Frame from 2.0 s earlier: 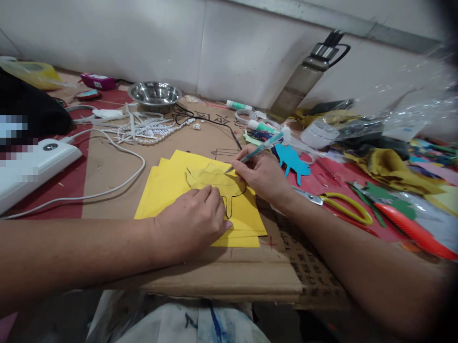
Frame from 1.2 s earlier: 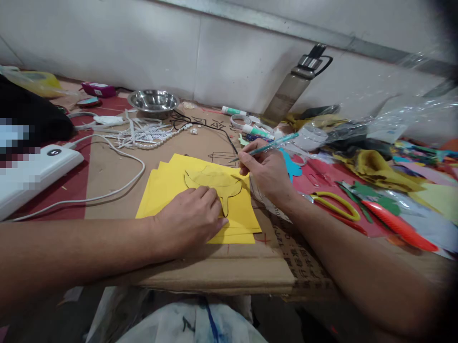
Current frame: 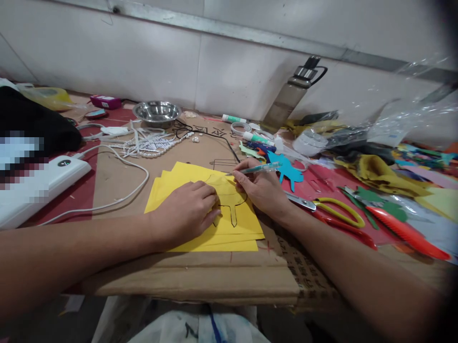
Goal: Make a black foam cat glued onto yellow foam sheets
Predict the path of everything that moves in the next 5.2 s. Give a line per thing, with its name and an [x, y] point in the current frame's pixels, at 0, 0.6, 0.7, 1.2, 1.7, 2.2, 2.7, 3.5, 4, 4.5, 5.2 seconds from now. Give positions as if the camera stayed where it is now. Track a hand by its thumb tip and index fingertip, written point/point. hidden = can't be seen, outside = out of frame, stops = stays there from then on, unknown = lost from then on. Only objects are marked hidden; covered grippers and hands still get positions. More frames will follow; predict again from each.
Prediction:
right hand: [232, 172]/[235, 174] [228, 177]/[233, 181] [229, 178]/[233, 181] [228, 178]/[232, 182] [230, 178]/[235, 183] [232, 176]/[237, 181] [234, 176]/[239, 180] [238, 172]/[244, 176] [233, 171]/[237, 174] [230, 172]/[234, 174] [230, 173]/[233, 175]

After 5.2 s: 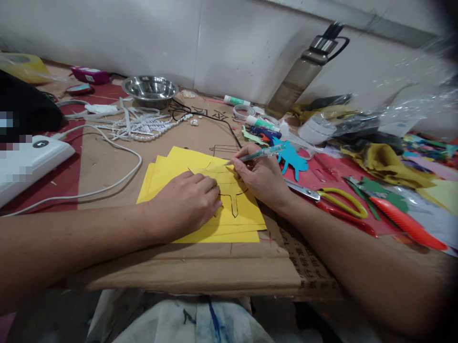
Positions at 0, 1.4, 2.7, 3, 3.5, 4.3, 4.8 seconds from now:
blue pen: [256, 155] [255, 156] [253, 160] [253, 160] [252, 161] [241, 154] [240, 154]
right hand: [231, 159]/[234, 162] [231, 160]/[234, 163] [228, 163]/[233, 167] [228, 164]/[233, 167] [227, 165]/[232, 168] [219, 158]/[220, 161] [218, 158]/[220, 162]

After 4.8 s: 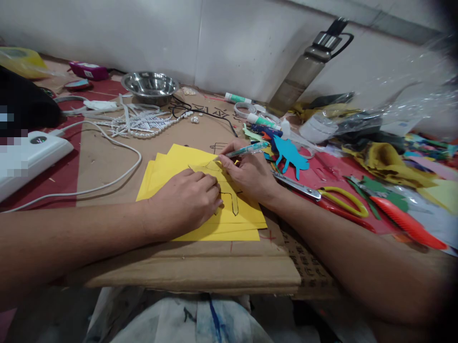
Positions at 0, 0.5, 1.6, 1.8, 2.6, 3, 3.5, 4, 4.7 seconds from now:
blue pen: [241, 152] [241, 151] [242, 151] [242, 151] [244, 152] [244, 153] [246, 153] [248, 155] [250, 157]
right hand: [218, 156]/[220, 160] [219, 156]/[220, 159] [219, 157]/[221, 160] [220, 158]/[222, 161] [221, 158]/[223, 162] [222, 158]/[225, 163] [223, 159]/[228, 165] [225, 161]/[231, 166] [227, 161]/[232, 166]

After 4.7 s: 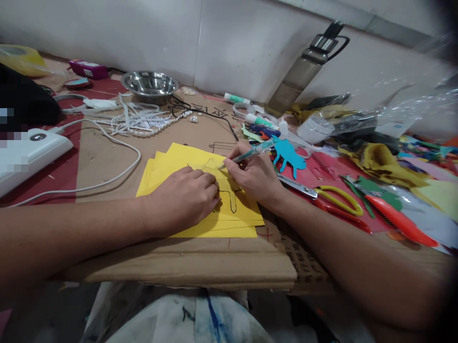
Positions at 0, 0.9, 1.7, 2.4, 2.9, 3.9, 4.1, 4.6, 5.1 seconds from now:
blue pen: [248, 154] [263, 157] [262, 163] [262, 163] [262, 163] hidden hidden hidden hidden
yellow animal-shaped cutout: [220, 177] [220, 177] [220, 177] [217, 174] [216, 176] [241, 83] [255, 89] [235, 40] [224, 32]
scissors with red and yellow handles: [323, 197] [323, 197] [323, 197] [322, 192] [347, 192] [363, 58] [377, 61] [357, 77] [293, 90]
left hand: [219, 198]/[214, 191] [214, 196]/[214, 191] [215, 180]/[215, 185] [210, 171]/[209, 153] [215, 169]/[213, 161] [219, 74]/[214, 82] [233, 82]/[234, 89] [227, 35]/[223, 36] [217, 29]/[214, 31]
right hand: [225, 160]/[231, 165] [260, 149]/[246, 147] [320, 162]/[308, 158] [329, 206]/[310, 183] [337, 198]/[322, 169] [277, 87]/[278, 95] [277, 97]/[283, 92] [289, 93]/[294, 90] [270, 109]/[244, 125]

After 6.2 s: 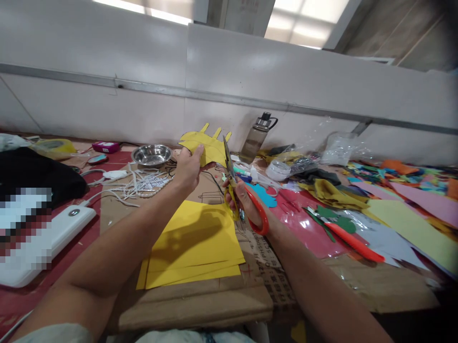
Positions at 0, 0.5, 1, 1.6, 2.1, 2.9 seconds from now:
left hand: [202, 145]/[202, 144] [203, 146]/[202, 144] [203, 146]/[202, 145] [205, 147]/[202, 145] [206, 146]/[201, 145] [223, 157]/[215, 149]

